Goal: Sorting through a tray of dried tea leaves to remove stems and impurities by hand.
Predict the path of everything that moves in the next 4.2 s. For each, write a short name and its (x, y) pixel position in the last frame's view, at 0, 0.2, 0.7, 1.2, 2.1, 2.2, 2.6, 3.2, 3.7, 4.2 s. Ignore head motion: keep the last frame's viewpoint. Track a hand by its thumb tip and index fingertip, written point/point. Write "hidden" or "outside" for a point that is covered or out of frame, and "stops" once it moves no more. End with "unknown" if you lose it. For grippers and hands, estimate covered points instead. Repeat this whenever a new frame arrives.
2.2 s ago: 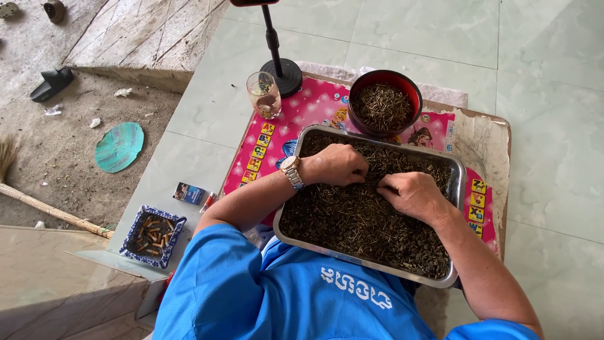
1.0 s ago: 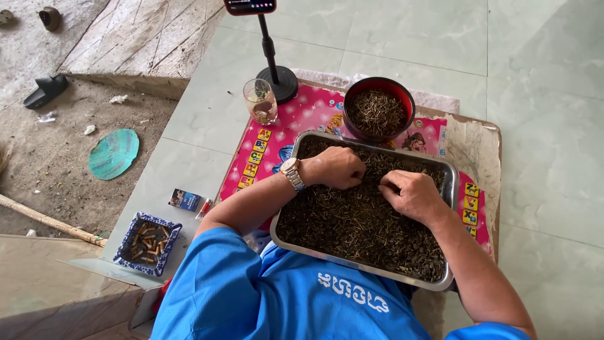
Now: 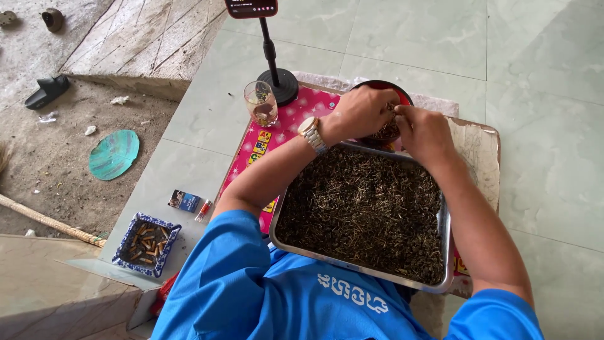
left hand: (388, 118)/(393, 114) (363, 165)/(360, 157) (377, 264)/(378, 264) (333, 194)/(324, 181) (328, 249)/(365, 208) (333, 243)/(369, 206) (355, 199)/(368, 187) (365, 183)/(362, 178) (370, 183)/(365, 177) (377, 157)/(379, 157)
right hand: (395, 123)/(395, 120) (395, 170)/(397, 165) (393, 201)/(391, 201) (387, 213)/(399, 199) (375, 268)/(369, 216) (372, 262)/(368, 219) (381, 200)/(375, 182) (380, 188)/(377, 185) (376, 194)/(376, 188) (375, 196)/(375, 191)

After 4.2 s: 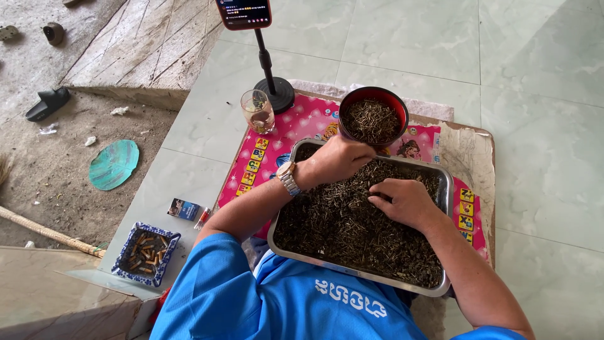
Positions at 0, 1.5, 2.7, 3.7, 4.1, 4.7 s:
left hand: (372, 159)/(374, 158) (363, 176)/(359, 172) (365, 195)/(363, 189) (361, 180)/(359, 173) (360, 184)/(359, 178) (365, 192)/(358, 182)
right hand: (371, 197)/(371, 192) (376, 138)/(377, 124) (381, 190)/(378, 189) (382, 146)/(383, 133) (379, 200)/(379, 196) (384, 149)/(384, 153)

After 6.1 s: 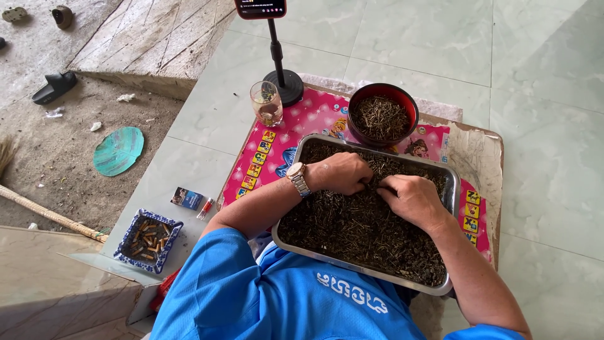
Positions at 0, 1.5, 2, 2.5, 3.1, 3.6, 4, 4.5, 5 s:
left hand: (362, 187)/(361, 184) (364, 182)/(360, 178) (368, 180)/(366, 176) (395, 138)/(396, 136) (363, 188)/(361, 186) (368, 185)/(360, 182) (365, 185)/(359, 184) stops

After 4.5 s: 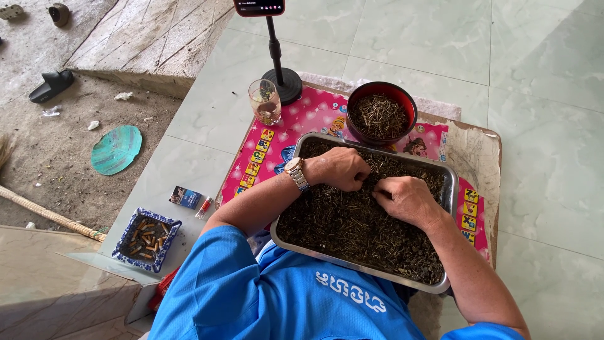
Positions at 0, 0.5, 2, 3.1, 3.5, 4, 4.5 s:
right hand: (376, 194)/(378, 192) (374, 191)/(375, 190) (377, 187)/(378, 186) (377, 183)/(379, 180) (375, 191)/(379, 182) stops

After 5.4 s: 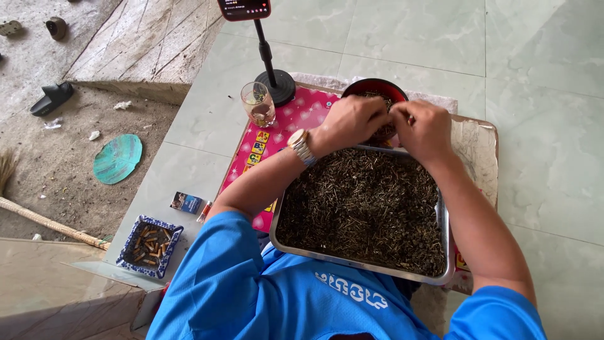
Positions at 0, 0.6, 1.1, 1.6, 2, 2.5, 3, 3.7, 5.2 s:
left hand: (388, 119)/(382, 117) (359, 187)/(353, 183) (356, 182)/(359, 179) (356, 180)/(364, 175) (357, 187)/(359, 181) (362, 178)/(359, 177) (374, 149)/(370, 149) (365, 176)/(366, 171) (359, 180)/(355, 177)
right hand: (387, 113)/(389, 113) (375, 191)/(378, 186) (376, 184)/(378, 181) (379, 179)/(377, 177) (382, 178)/(372, 173) (382, 171)/(370, 168) (402, 139)/(391, 131) (378, 182)/(382, 178) (376, 188)/(378, 185)

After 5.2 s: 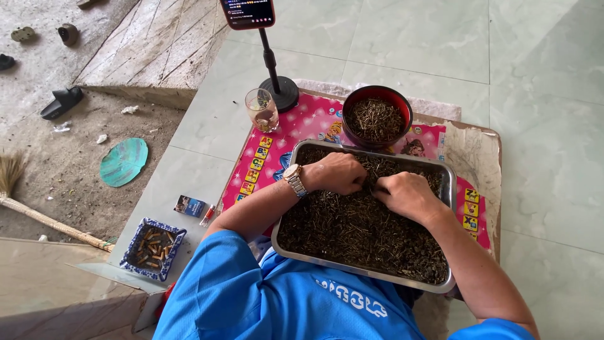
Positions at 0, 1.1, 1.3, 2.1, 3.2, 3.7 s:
left hand: (359, 187)/(355, 184) (358, 190)/(359, 184) (357, 186)/(356, 182) (365, 153)/(363, 149) (307, 162)/(304, 141) (368, 167)/(370, 171)
right hand: (376, 195)/(379, 192) (378, 183)/(376, 180) (375, 181)/(371, 175) (389, 144)/(390, 141) (437, 187)/(448, 168) (393, 189)/(402, 182)

